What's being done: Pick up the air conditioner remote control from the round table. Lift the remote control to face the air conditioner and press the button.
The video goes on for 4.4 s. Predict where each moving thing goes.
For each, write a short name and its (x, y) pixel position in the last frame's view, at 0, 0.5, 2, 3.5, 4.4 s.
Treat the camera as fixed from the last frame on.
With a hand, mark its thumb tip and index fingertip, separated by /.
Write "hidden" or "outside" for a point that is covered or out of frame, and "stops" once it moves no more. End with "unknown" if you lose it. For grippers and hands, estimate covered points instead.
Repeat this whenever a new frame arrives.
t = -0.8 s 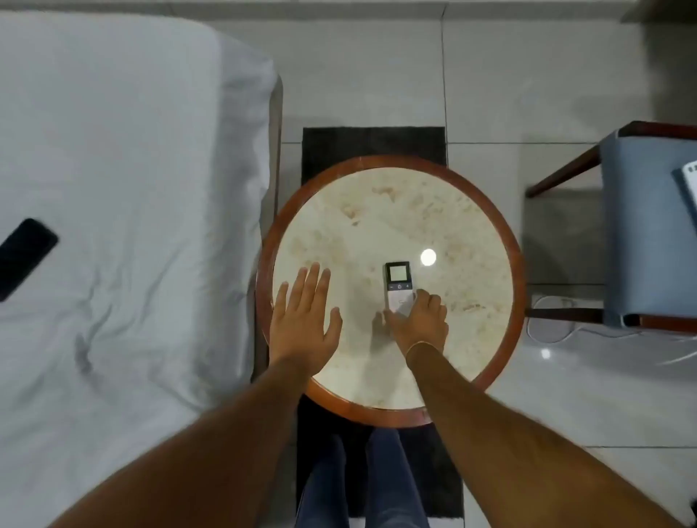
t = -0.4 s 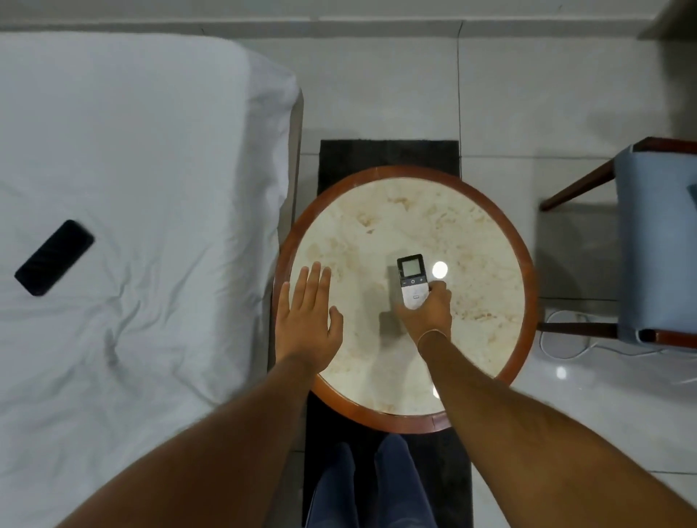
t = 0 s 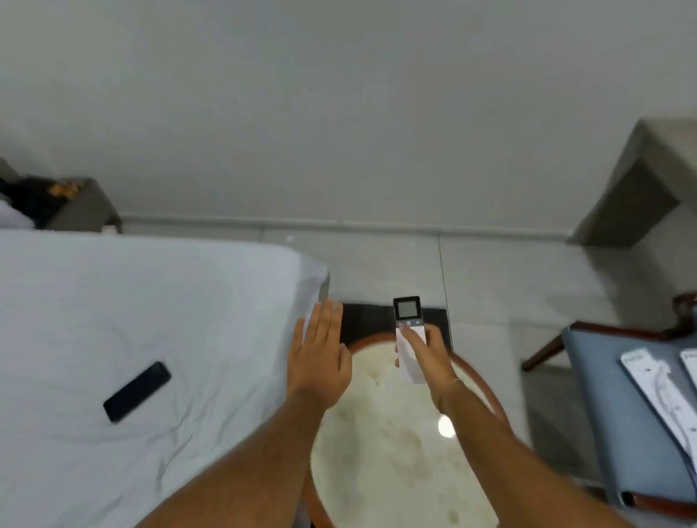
white air conditioner remote with black display: (412, 340) outside hidden hidden hidden
left hand: (343, 341)/(335, 303) outside unknown
right hand: (402, 330)/(411, 330) outside unknown

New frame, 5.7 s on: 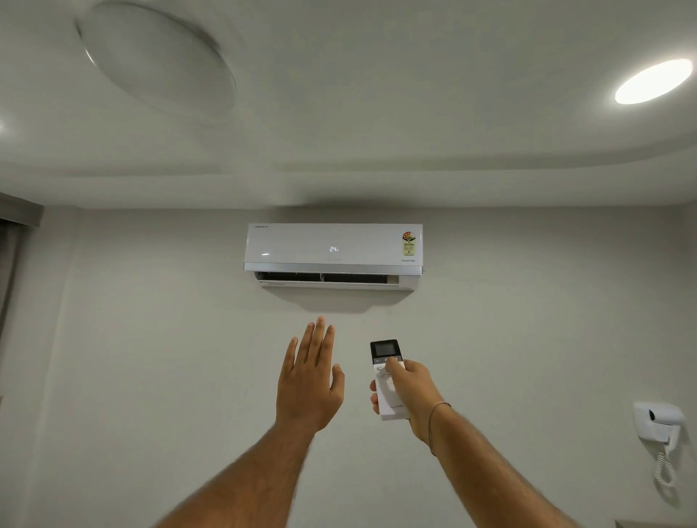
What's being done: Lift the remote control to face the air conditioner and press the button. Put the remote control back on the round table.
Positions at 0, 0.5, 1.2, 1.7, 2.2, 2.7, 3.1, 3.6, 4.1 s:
white air conditioner remote with black display: (390, 380) (389, 376) (386, 371) (386, 369) (385, 373) (387, 373) (385, 419) outside outside
left hand: (334, 366)/(327, 326) (336, 365)/(330, 325) (334, 364)/(327, 324) (334, 362)/(327, 321) (333, 362)/(326, 323) (332, 368)/(325, 328) (337, 417)/(330, 375) outside/(334, 517) outside
right hand: (388, 366)/(381, 371) (387, 357)/(380, 365) (386, 351)/(378, 358) (386, 349)/(379, 356) (374, 357)/(387, 354) (368, 370)/(395, 351) (366, 411)/(388, 398) outside outside

